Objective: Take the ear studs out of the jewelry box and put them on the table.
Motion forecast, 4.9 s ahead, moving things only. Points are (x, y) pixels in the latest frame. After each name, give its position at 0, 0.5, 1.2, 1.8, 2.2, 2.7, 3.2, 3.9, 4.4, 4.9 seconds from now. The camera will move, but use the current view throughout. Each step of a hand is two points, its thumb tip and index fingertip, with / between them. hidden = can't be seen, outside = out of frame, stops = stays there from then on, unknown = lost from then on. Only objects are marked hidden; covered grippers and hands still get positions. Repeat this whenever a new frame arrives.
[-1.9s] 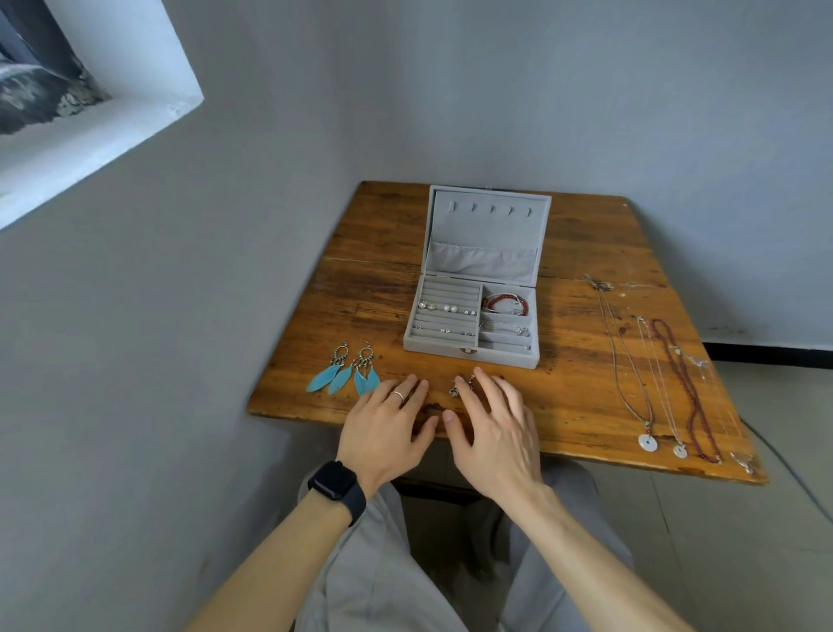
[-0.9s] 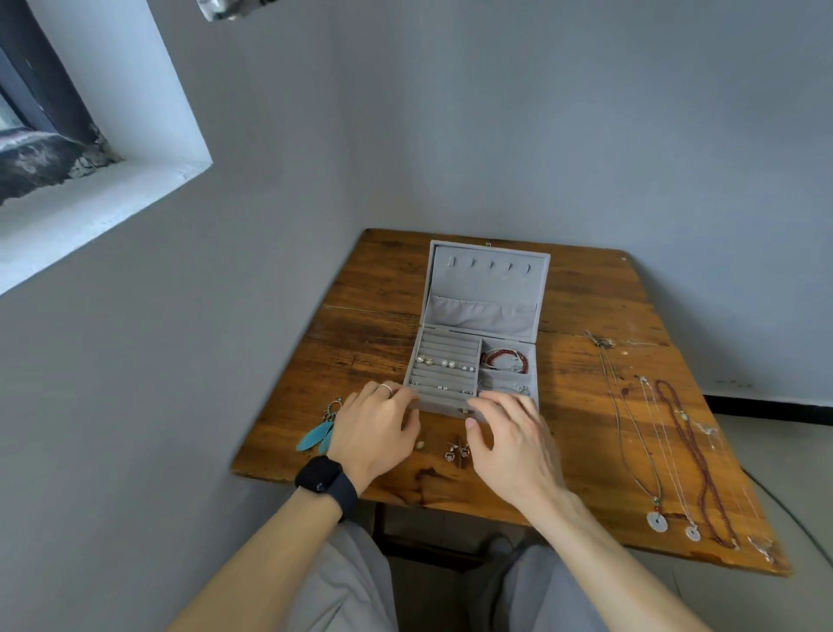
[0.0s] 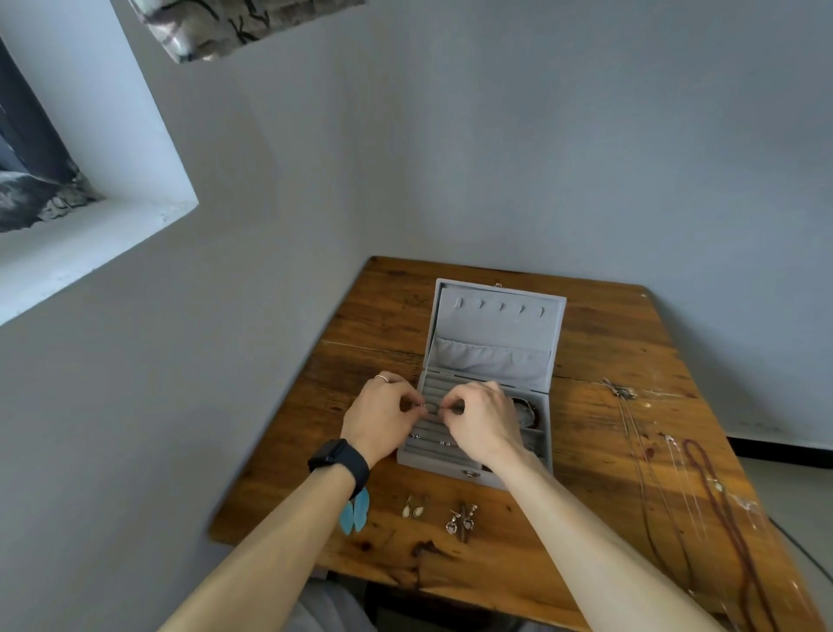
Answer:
silver flower ear stud: (428, 410) (455, 447) (503, 511) (507, 530) (508, 533) (500, 535) stops
silver flower ear stud: (439, 412) (474, 449) (537, 515) (524, 540) stops
large pearl ear stud: (451, 417) (451, 417) (451, 417) (451, 417) (451, 417) (451, 417) (451, 417) (449, 411) (531, 509) (541, 544)
large pearl ear stud: (459, 419) (459, 419) (459, 419) (459, 419) (459, 419) (459, 419) (459, 419) (458, 411) (574, 537) (560, 557)
left hand: (424, 404)/(424, 401) (408, 407)/(406, 402) (501, 504)/(499, 489) (503, 523)/(505, 505) (509, 524)/(506, 510) (499, 520)/(502, 498) (450, 417)/(455, 395) (449, 403)/(450, 398) (532, 502)/(524, 487) (544, 544)/(535, 529)
right hand: (443, 404)/(440, 402) (442, 407)/(437, 397) (520, 525)/(529, 511) (522, 550)/(528, 527) (524, 543)/(525, 530) (525, 548)/(526, 518) (497, 437)/(494, 420) (462, 406)/(458, 398) (566, 545)/(571, 539) (557, 565)/(562, 555)

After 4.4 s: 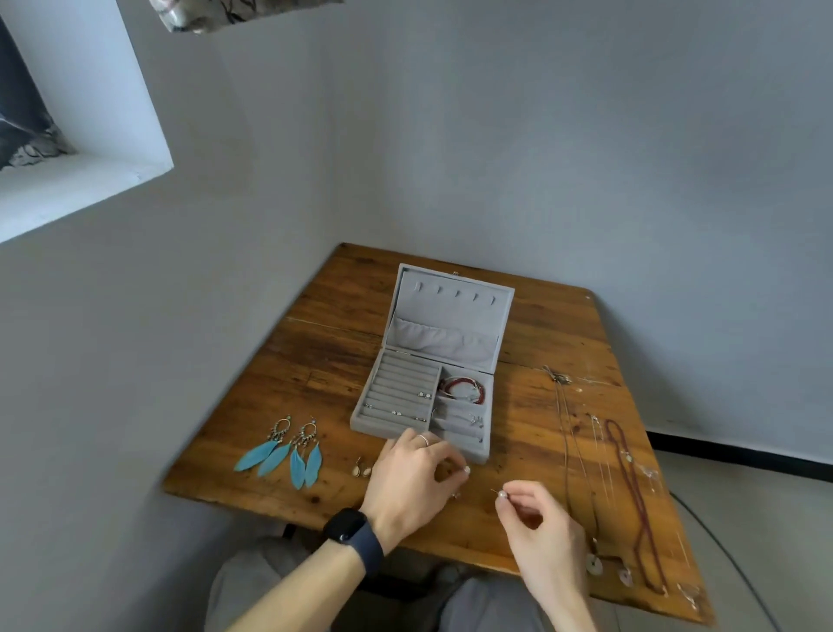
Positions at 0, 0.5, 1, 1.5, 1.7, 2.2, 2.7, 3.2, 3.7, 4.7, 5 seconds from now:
large pearl ear stud: (467, 470) (476, 503) stops
large pearl ear stud: (502, 494) (490, 513) stops
small pearl ear stud: (420, 395) (420, 395) (420, 395) (420, 395) (420, 395) (420, 395) (421, 396) (356, 452) (342, 504) stops
small pearl ear stud: (427, 396) (427, 396) (427, 396) (427, 396) (427, 396) (427, 396) (428, 397) (380, 452) (352, 507) stops
left hand: (468, 463)/(463, 451) (476, 501)/(470, 490) (479, 507)/(475, 492) (461, 494)/(460, 473) (423, 444)/(424, 426) (420, 388)/(428, 378) (418, 387)/(420, 385) (352, 448)/(354, 445) (337, 500)/(341, 493) (333, 458)/(344, 448) (363, 401)/(374, 384)
right hand: (495, 502)/(499, 495) (487, 521)/(491, 512) (486, 519)/(494, 505) (489, 520)/(492, 500) (474, 465)/(470, 449) (432, 393)/(430, 382) (430, 392)/(426, 389) (385, 454)/(385, 457) (360, 505)/(360, 502) (370, 505)/(368, 485) (384, 424)/(385, 410)

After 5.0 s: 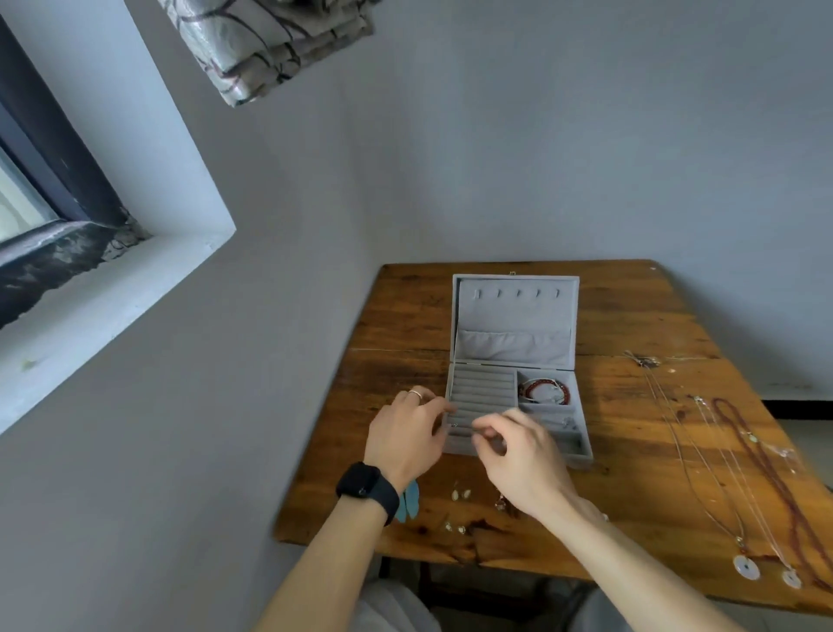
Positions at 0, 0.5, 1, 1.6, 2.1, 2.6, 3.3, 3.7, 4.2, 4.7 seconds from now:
tiny thin ear stud: (448, 426) (434, 431) (419, 436) (439, 487) (500, 533) stops
tiny thin ear stud: (461, 422) (457, 420) (454, 418) (484, 448) (512, 532) stops
left hand: (449, 416)/(455, 397) (438, 409)/(441, 405) (421, 431)/(418, 437) (439, 482)/(439, 483) (498, 528)/(498, 525) (499, 534)/(499, 527) (503, 532)/(500, 520) (500, 536)/(498, 522) (467, 463)/(468, 436) (468, 423)/(458, 388)
right hand: (475, 435)/(471, 422) (465, 418)/(464, 401) (460, 416)/(449, 406) (483, 446)/(484, 448) (518, 540)/(516, 538) (516, 539)/(518, 535) (519, 544)/(520, 532) (523, 549)/(522, 531) (538, 494)/(530, 480) (491, 420)/(484, 409)

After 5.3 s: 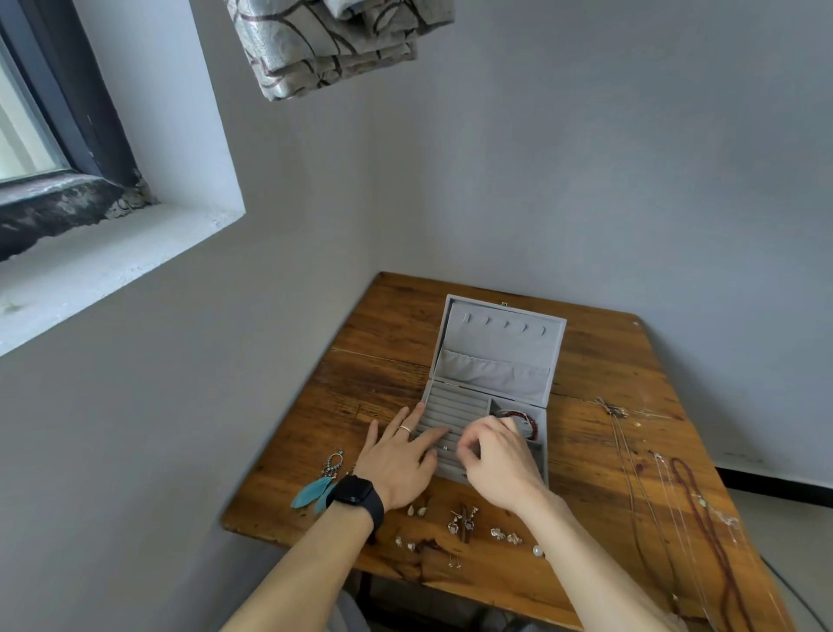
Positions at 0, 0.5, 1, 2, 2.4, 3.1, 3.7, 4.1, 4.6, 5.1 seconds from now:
small silver ear stud: (444, 448) hidden hidden (505, 577) stops
small silver ear stud: (459, 451) (553, 580) (553, 598) (512, 582) stops
tiny crystal ear stud: (476, 458) (476, 458) (476, 458) (476, 458) (476, 458) (476, 458) (476, 458) (474, 458) (547, 528) (582, 576)
left hand: (433, 447)/(445, 422) (440, 436)/(443, 434) (447, 439)/(445, 435) (501, 574)/(499, 571) (500, 573)/(499, 570) (453, 478)/(455, 440) (451, 446)/(448, 415) (449, 446)/(447, 416) (460, 456)/(464, 433) (468, 452)/(464, 452)
right hand: (460, 442)/(455, 445) (553, 591)/(553, 593) (552, 602)/(555, 602) (516, 586)/(514, 579) (515, 589)/(516, 579) (527, 546)/(519, 528) (471, 453)/(471, 443) (474, 451)/(472, 443) (546, 532)/(541, 534) (583, 581)/(581, 577)

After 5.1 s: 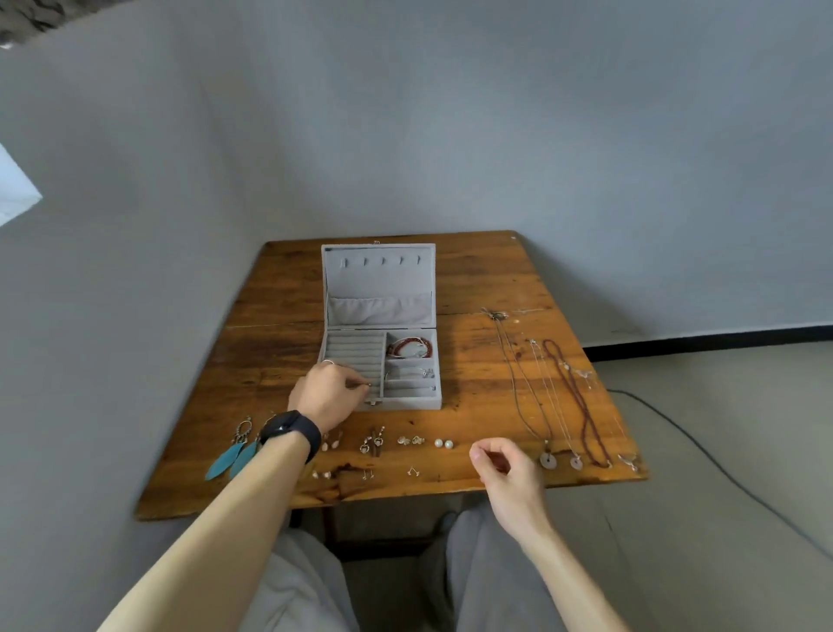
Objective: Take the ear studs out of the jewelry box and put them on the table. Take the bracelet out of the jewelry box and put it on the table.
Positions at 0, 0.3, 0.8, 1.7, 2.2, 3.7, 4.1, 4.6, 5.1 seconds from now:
tiny crystal ear stud: (370, 384) (370, 382) (442, 463) (444, 469) (444, 466) hidden hidden (442, 469) (442, 469)
tiny crystal ear stud: (472, 448) (472, 451) (459, 466) (454, 468) (451, 466) hidden hidden (450, 468) (450, 468)
pale bracelet with red beads: (411, 348) (411, 348) (411, 348) (411, 348) (411, 348) hidden (397, 340) (481, 358) (516, 393)
left hand: (367, 382)/(366, 383) (367, 377)/(369, 381) (440, 462)/(441, 459) (440, 465)/(438, 460) (439, 464)/(441, 461) (364, 358)/(355, 332) (365, 360)/(355, 335) (385, 339)/(404, 324) (395, 340)/(397, 337)
right hand: (473, 452)/(471, 449) (474, 455)/(471, 451) (464, 472)/(463, 467) (459, 471)/(456, 462) (456, 470)/(451, 460) (390, 344)/(392, 337) (396, 334)/(397, 337) (494, 346)/(490, 344) (535, 382)/(530, 382)

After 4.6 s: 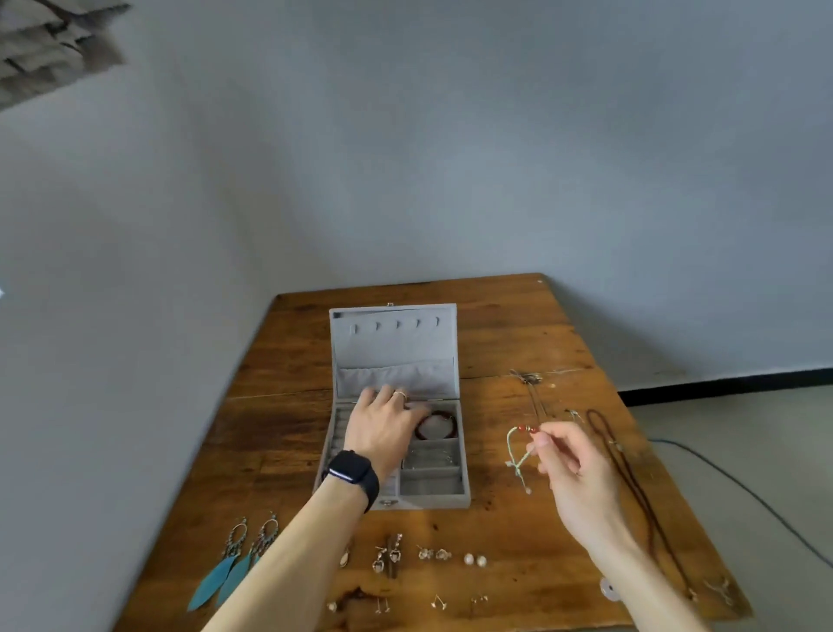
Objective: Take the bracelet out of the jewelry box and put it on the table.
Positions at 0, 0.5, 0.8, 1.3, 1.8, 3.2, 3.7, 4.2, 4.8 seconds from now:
pale bracelet with red beads: (521, 451) (573, 504) (592, 509) (612, 520) (549, 479) hidden hidden hidden hidden
red bead bracelet: (436, 425) (440, 421) (482, 405) (506, 422) stops
thin silver chain bracelet: (444, 460) (444, 460) (444, 460) (444, 460) (444, 460) (444, 460) (431, 452) (418, 444) (422, 457)
left hand: (405, 418)/(426, 398) (416, 419)/(419, 413) (464, 383)/(462, 379) (492, 394)/(488, 398) (427, 435)/(420, 397) (378, 454)/(378, 419) stops
right hand: (537, 438)/(532, 436) (594, 492)/(587, 492) (610, 500)/(605, 499) (628, 514)/(625, 514) (563, 463)/(557, 466) (464, 436)/(460, 429) (409, 450)/(404, 444) (420, 439)/(416, 438) (417, 446)/(419, 445)

